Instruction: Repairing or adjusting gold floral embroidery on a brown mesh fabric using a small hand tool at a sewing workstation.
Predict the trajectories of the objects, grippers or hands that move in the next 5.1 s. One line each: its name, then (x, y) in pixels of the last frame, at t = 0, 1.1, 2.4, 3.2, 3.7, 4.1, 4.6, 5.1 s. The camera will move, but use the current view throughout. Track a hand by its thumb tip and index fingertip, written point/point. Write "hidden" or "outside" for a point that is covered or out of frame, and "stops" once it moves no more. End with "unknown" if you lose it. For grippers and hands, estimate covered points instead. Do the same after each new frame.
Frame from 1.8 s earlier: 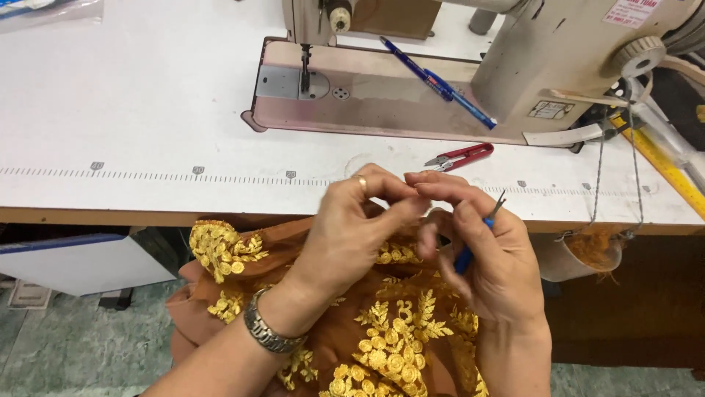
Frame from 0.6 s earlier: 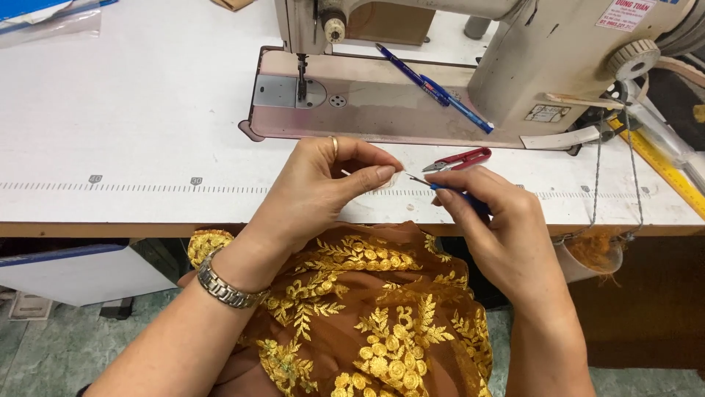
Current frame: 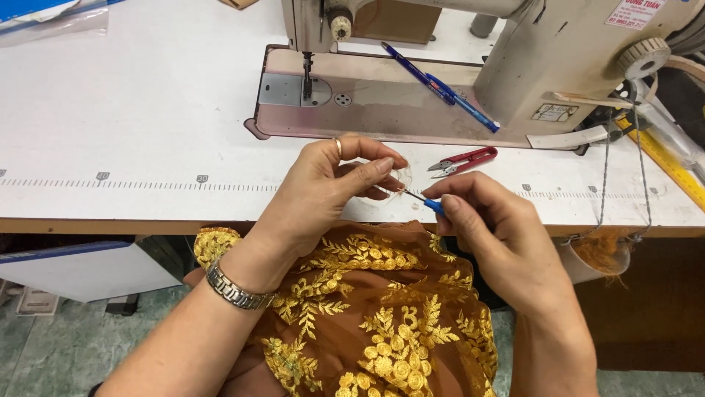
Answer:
blue-handled seam ripper: (437, 206) (495, 201) (483, 210) (477, 214) (488, 219) (501, 222) (497, 250) (519, 261)
left hand: (393, 161)/(401, 162) (422, 221)/(428, 158) (441, 221)/(446, 219) (441, 221)/(450, 199) (461, 268)/(489, 234) (446, 248)/(483, 231) (466, 256)/(528, 217) (458, 273)/(501, 228)
right hand: (447, 202)/(428, 198) (508, 191)/(498, 157) (496, 207)/(471, 198) (491, 214)/(470, 206) (498, 219)/(481, 214) (515, 222)/(496, 217) (503, 248)/(484, 246) (533, 257)/(507, 253)

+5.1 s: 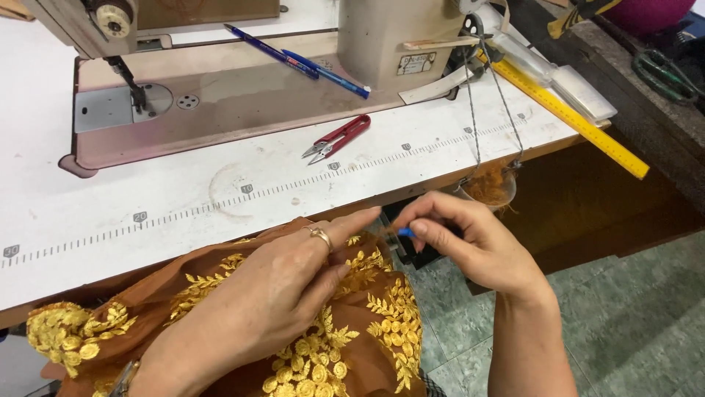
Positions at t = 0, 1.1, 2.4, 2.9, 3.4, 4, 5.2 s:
blue-handled seam ripper: (405, 233) (516, 187) (557, 183) (529, 182) (551, 189) (547, 142) (494, 145)
left hand: (344, 268)/(378, 205) (218, 214)/(231, 200) (229, 217)/(239, 205) (229, 218)/(239, 205) (229, 216)/(238, 203) (226, 219)/(235, 210) (234, 225)/(243, 219)
right hand: (415, 226)/(395, 226) (525, 181)/(508, 184) (564, 179)/(563, 179) (539, 178)/(534, 177) (559, 173)/(548, 186) (549, 135)/(552, 135) (498, 156)/(503, 134)

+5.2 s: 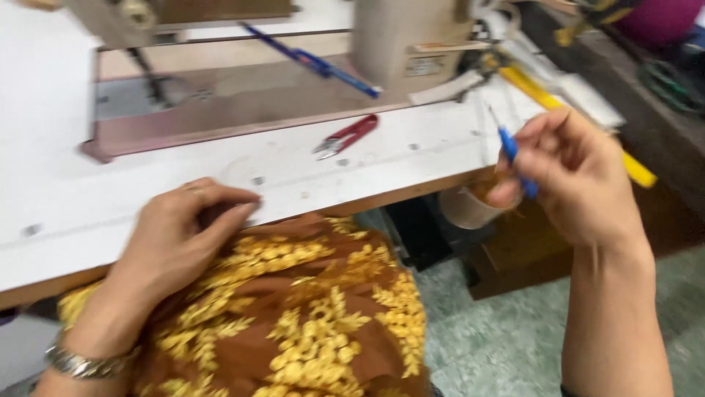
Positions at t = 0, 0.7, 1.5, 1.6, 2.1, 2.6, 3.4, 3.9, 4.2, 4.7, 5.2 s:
blue-handled seam ripper: (511, 149) (350, 246) (419, 252) (419, 249) (422, 241) (280, 326) (304, 266) (283, 265) (256, 331) (287, 281) (293, 275)
brown mesh garment with gold floral embroidery: (275, 314) (269, 335) (269, 338) (270, 339) (273, 338) (233, 379) (247, 362) (245, 364) (241, 373) (240, 371) (245, 368)
left hand: (252, 209)/(260, 204) (224, 359)/(203, 372) (119, 346)/(116, 325) (121, 343)/(123, 332) (119, 345)/(142, 344) (159, 351)/(179, 350) (151, 364)/(166, 330) (179, 353)/(189, 333) (184, 351)/(191, 335) (184, 322)/(200, 305) (225, 326)/(234, 306)
right hand: (515, 160)/(521, 139) (332, 249)/(295, 231) (389, 245)/(393, 251) (390, 243)/(396, 246) (394, 238)/(396, 235) (232, 347)/(191, 295) (255, 278)/(254, 276) (237, 276)/(204, 232) (185, 336)/(152, 285) (223, 295)/(230, 308) (233, 297)/(247, 304)

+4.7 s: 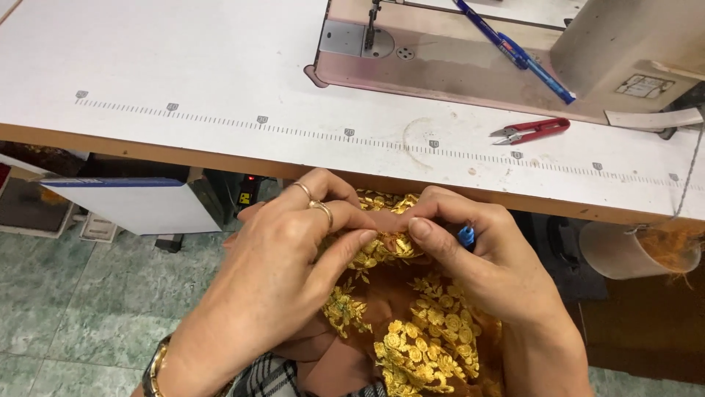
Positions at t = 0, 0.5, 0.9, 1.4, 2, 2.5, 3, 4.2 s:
blue-handled seam ripper: (467, 235) (472, 233) (484, 228) (471, 207) (422, 246) (436, 263) stops
left hand: (374, 233)/(379, 227) (405, 250)/(407, 239) (397, 249)/(397, 243) (389, 231)/(396, 232) (379, 224)/(390, 218) (379, 226)/(391, 216) (378, 228)/(392, 219) (378, 230)/(389, 223)
right hand: (409, 224)/(399, 240) (413, 230)/(412, 243) (426, 226)/(421, 233) (436, 230)/(430, 182) (416, 251)/(402, 213) (410, 250)/(397, 218) (409, 249)/(396, 219) (407, 252)/(392, 222)

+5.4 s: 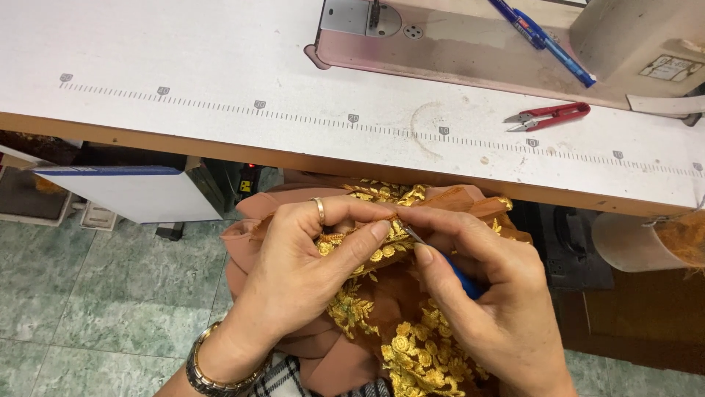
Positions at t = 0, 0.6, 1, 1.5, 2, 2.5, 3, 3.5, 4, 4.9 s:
left hand: (385, 224)/(397, 218) (386, 228)/(397, 220) (385, 227)/(398, 221) (385, 227)/(398, 220) (387, 223)/(398, 225) (383, 225)/(392, 233) (391, 236)/(392, 234) (390, 233)/(391, 234) (386, 222)/(399, 232) (385, 223)/(402, 231)

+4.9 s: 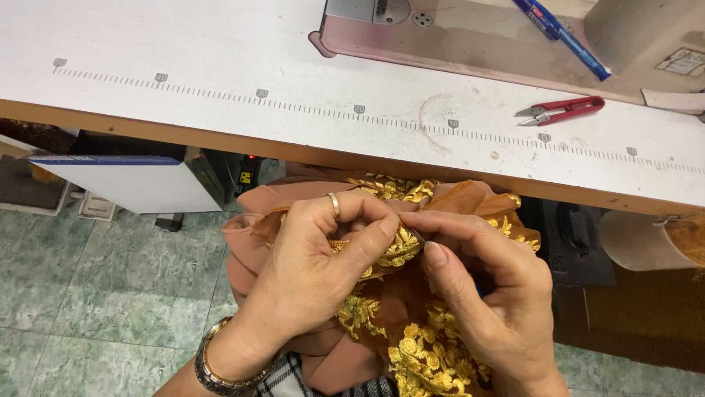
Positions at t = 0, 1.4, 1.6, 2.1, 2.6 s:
blue-handled seam ripper: (452, 265) (428, 230) (425, 232) (428, 231) (441, 233)
left hand: (394, 221)/(411, 229) (406, 229)/(409, 218) (406, 230)/(406, 223) (402, 227)/(402, 226) (396, 223)/(397, 220)
right hand: (431, 247)/(412, 222) (440, 237)/(430, 219) (436, 240)/(426, 223) (436, 236)/(424, 217) (449, 242)/(438, 212)

